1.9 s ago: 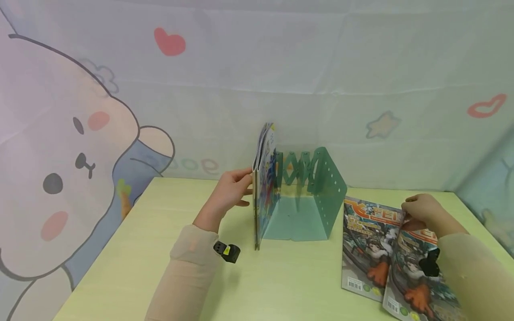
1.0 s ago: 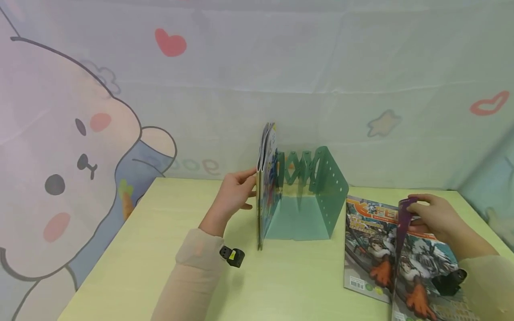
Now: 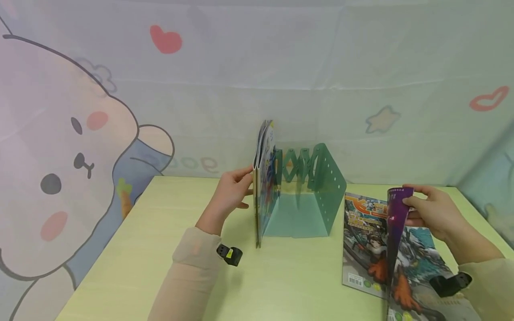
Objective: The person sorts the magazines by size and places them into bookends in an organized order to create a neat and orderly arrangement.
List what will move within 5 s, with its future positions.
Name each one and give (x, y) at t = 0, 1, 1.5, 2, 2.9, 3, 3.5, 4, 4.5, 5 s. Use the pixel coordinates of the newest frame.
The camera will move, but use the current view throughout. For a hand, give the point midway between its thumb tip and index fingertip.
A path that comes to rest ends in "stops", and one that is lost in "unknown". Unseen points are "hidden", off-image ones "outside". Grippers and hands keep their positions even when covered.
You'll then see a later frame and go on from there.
magazine with purple back cover: (406, 263) (399, 248) (399, 240) (397, 234) (397, 231) (398, 231) (399, 229) (399, 228) (391, 230) (389, 232)
right hand: (394, 188) (398, 179) (401, 173) (404, 171) (410, 168) (411, 168) (418, 164) (423, 163) (425, 166) (424, 170)

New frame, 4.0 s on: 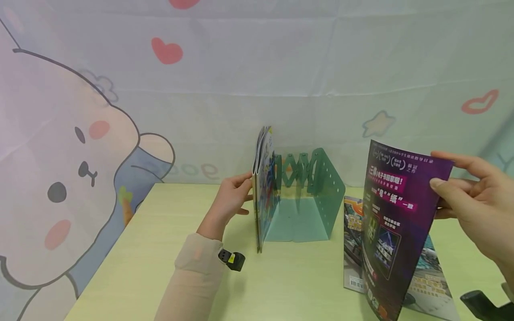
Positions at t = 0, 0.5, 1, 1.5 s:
magazine with purple back cover: (398, 228) (390, 230) (388, 232) (385, 237)
right hand: (418, 164) (420, 167) (419, 170) (416, 176)

